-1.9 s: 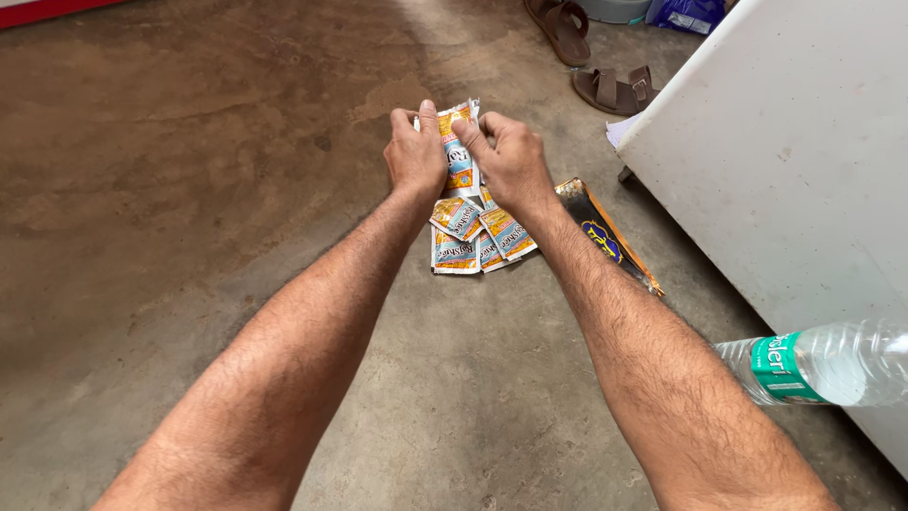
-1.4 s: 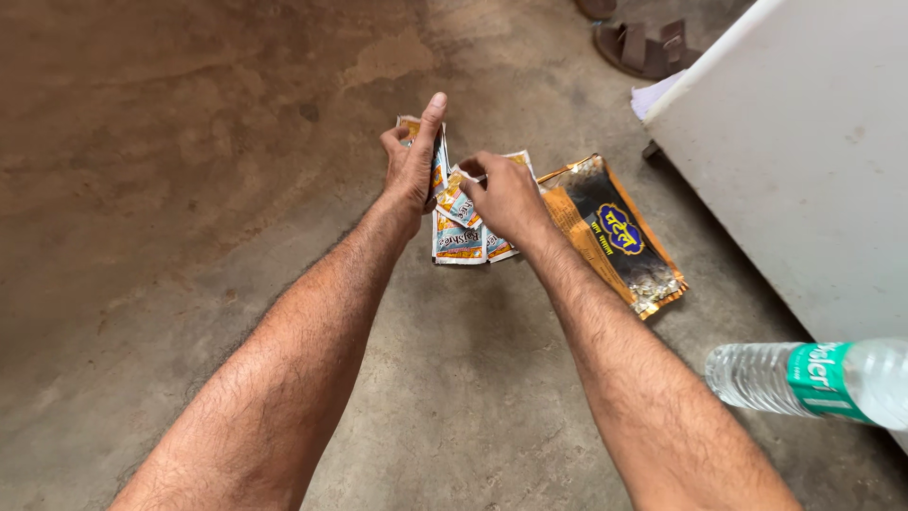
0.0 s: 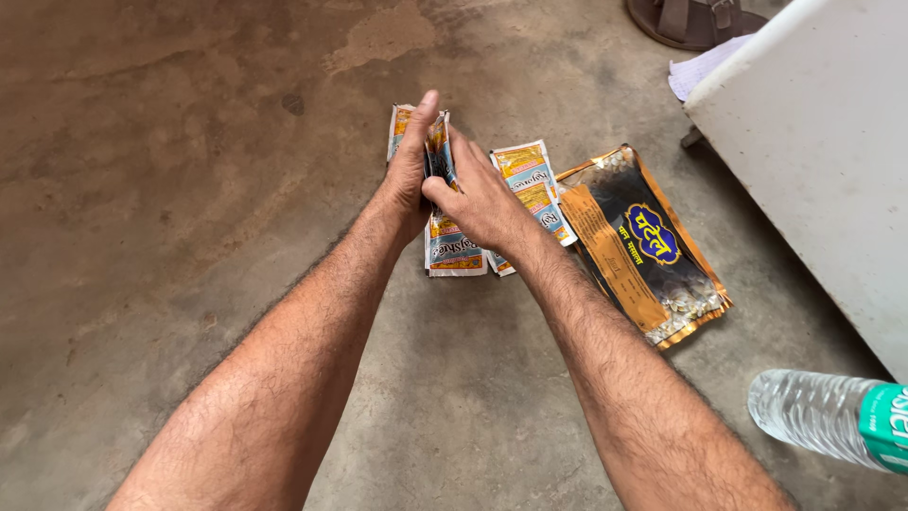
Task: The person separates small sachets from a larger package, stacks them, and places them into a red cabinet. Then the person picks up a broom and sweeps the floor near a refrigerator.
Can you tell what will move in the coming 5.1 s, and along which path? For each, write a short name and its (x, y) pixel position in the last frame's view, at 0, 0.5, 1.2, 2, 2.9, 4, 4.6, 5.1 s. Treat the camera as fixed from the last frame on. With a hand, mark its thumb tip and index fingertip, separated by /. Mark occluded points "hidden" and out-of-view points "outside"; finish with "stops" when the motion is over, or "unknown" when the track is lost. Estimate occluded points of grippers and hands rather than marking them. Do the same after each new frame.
stack of orange sachets: (436, 150) (439, 161) (438, 144) (453, 181) (460, 186) (459, 174) (461, 193) (462, 196)
orange and blue sachet: (546, 217) (546, 217) (546, 217) (546, 217) (546, 217) (546, 217) (517, 213) (524, 226)
left hand: (430, 101)/(462, 131) (417, 84)/(453, 114) (469, 94)/(451, 98) (462, 115)/(456, 131) (458, 123)/(453, 138) (487, 128)/(465, 126) (479, 145)/(452, 151) (486, 156)/(470, 157)
right hand: (431, 181)/(442, 123) (444, 161)/(437, 162) (437, 165)/(447, 167) (511, 199)/(521, 168) (473, 175)/(467, 168) (482, 158)/(467, 167) (514, 241)/(522, 195) (503, 249)/(555, 196)

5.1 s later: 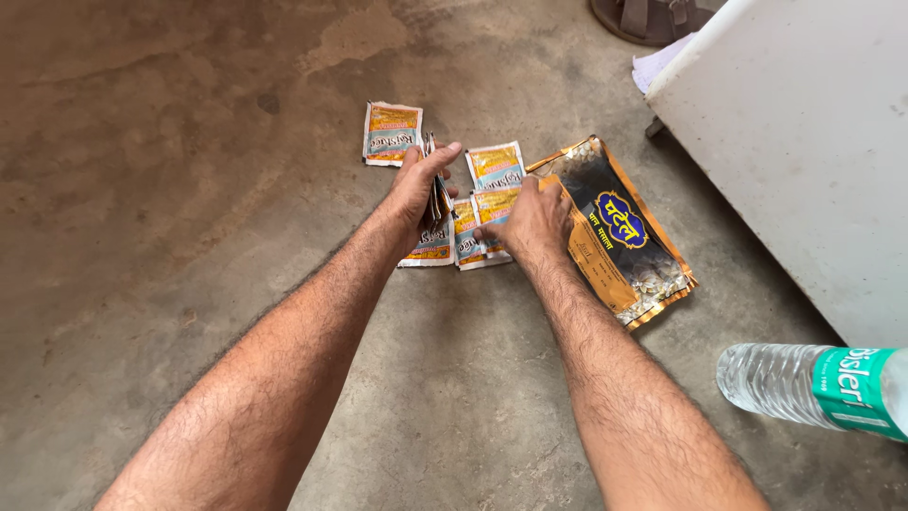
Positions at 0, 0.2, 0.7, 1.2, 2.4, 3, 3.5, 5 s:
stack of orange sachets: (436, 187) (435, 188) (415, 180) (399, 140) (384, 182) (391, 162) (402, 185) (418, 187)
orange and blue sachet: (497, 214) (500, 218) (445, 164) hidden hidden hidden hidden hidden
orange and blue sachet: (431, 244) (431, 244) (431, 244) (431, 244) (413, 176) hidden hidden hidden
left hand: (455, 146)/(443, 150) (456, 148)/(443, 149) (424, 125)/(420, 136) (398, 79)/(389, 99) (389, 137)/(387, 140) (404, 112)/(389, 121) (419, 148)/(402, 148) (428, 159)/(411, 150)
right hand: (479, 239)/(527, 185) (487, 234)/(535, 174) (454, 135)/(447, 154) (410, 138)/(391, 149) (414, 162)/(422, 155) (433, 140)/(412, 155) (463, 249)/(485, 196) (486, 189)/(494, 156)

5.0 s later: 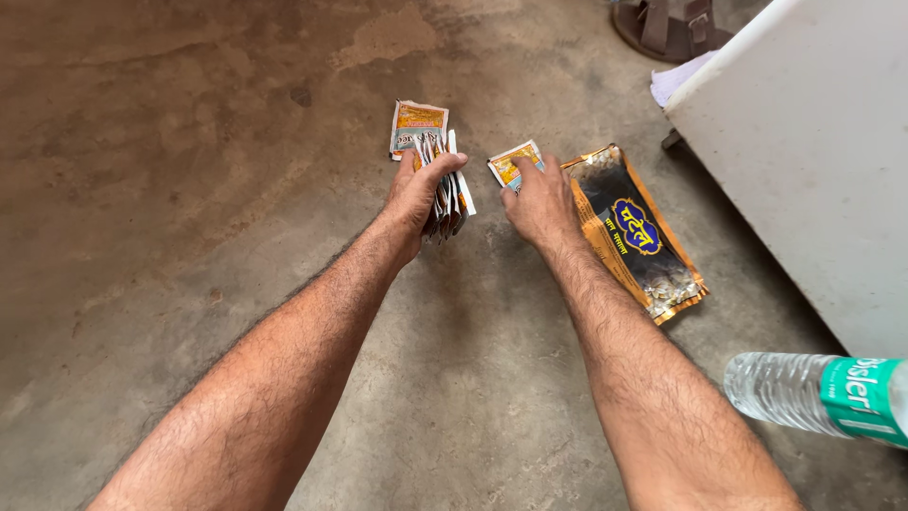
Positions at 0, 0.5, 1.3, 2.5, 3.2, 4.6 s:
stack of orange sachets: (445, 186) (445, 194) (417, 154) (368, 166) (383, 175) (425, 132)
left hand: (460, 159)/(440, 151) (462, 166)/(441, 158) (432, 118)/(403, 118) (379, 137)/(345, 136) (392, 149)/(364, 150) (373, 55)/(432, 95)
right hand: (507, 193)/(517, 161) (506, 206)/(538, 174) (418, 182)/(421, 144) (427, 186)/(411, 152) (416, 188)/(403, 130) (382, 162)/(428, 92)

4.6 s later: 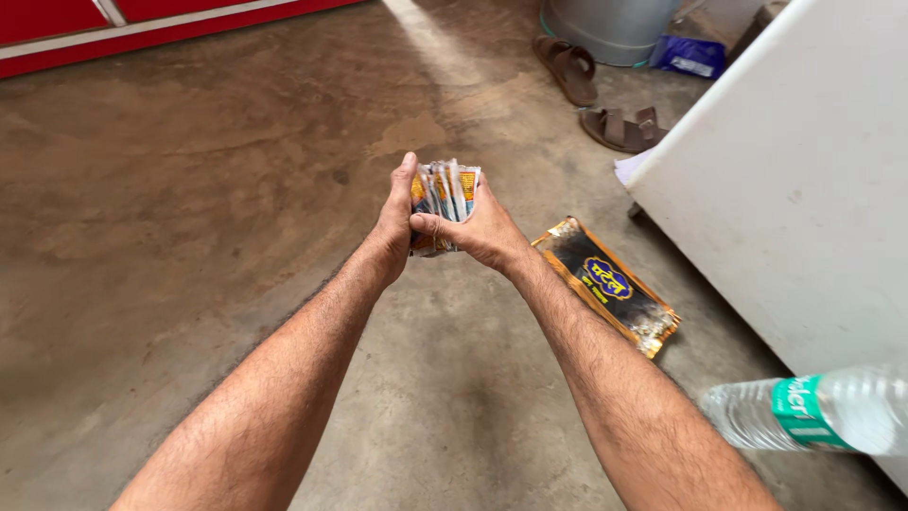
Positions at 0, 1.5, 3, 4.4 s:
stack of orange sachets: (444, 203) (475, 247) hidden hidden
left hand: (410, 151)/(447, 177) (470, 224)/(462, 214) unknown
right hand: (415, 223)/(446, 175) (468, 273)/(493, 244) unknown

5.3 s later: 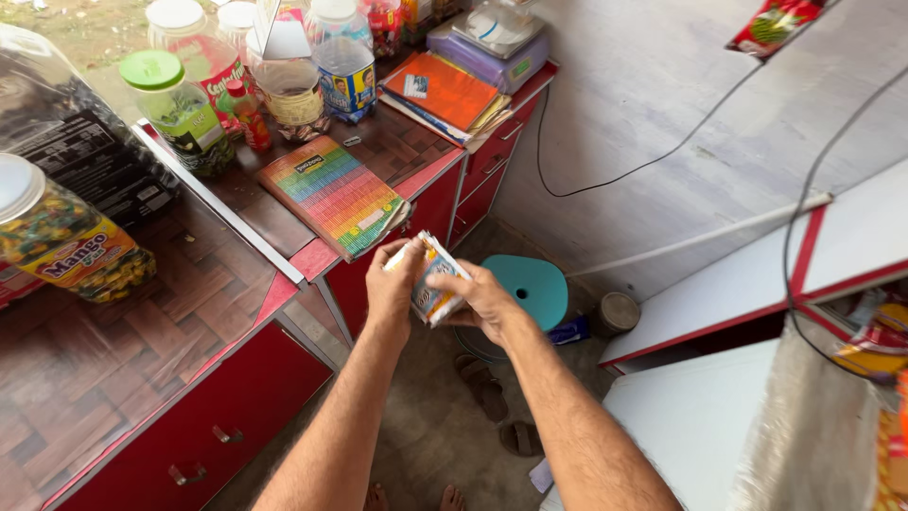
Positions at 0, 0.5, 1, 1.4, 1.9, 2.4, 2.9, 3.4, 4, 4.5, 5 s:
stack of orange sachets: (436, 280) (408, 311) (411, 287) (423, 286) (425, 289) (444, 275) (426, 278) (426, 268) (384, 254) stops
red cabinet door: (362, 291) (362, 291) (362, 291) (362, 291) (362, 291) (352, 258) (348, 296) (312, 333) stops
red cabinet door: (433, 213) (433, 213) (433, 213) (433, 213) (476, 227) (465, 217) stops
left hand: (418, 244)/(411, 245) (399, 288)/(396, 286) (396, 280)/(397, 267) (398, 270)/(404, 257) (404, 264)/(419, 261) (415, 259)/(407, 254) (425, 302)/(420, 298) (385, 283)/(383, 261) (384, 280)/(378, 268) (382, 277)/(377, 267) (381, 277)/(371, 257)
right hand: (432, 280)/(431, 272) (400, 313)/(405, 305) (411, 299)/(408, 268) (424, 296)/(427, 265) (423, 295)/(429, 267) (437, 275)/(456, 256) (419, 278)/(431, 262) (420, 264)/(430, 251) (390, 262)/(381, 236) (391, 268)/(372, 246) (396, 270)/(373, 249)

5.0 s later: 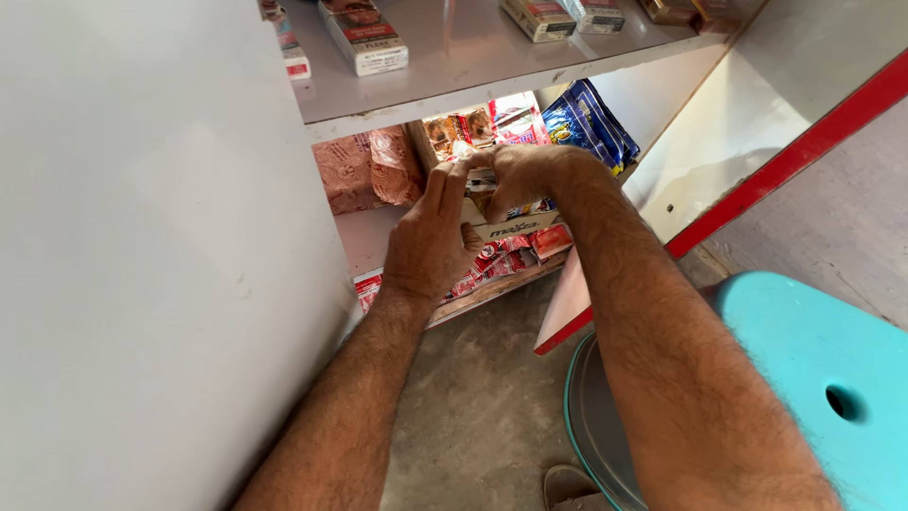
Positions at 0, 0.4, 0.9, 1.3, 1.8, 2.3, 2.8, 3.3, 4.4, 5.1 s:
red cabinet door: (163, 255) (163, 255) (163, 255) (163, 255) (163, 255) (238, 256) (466, 145) (502, 90) (425, 145) (416, 121)
red cabinet door: (745, 142) (745, 142) (745, 142) (745, 142) (745, 142) (745, 142) (745, 142) (714, 133) (628, 185) (611, 152)
left hand: (464, 228)/(460, 162) (476, 217)/(463, 171) (470, 235)/(459, 169) (530, 253)/(499, 189) (648, 259)/(609, 190) (895, 366)/outside (897, 386)/outside (824, 219)/(876, 198) outside outside
right hand: (503, 227)/(467, 172) (482, 237)/(470, 136) (517, 154)/(525, 118) (534, 170)/(530, 166) (650, 76)/(631, 76) unknown

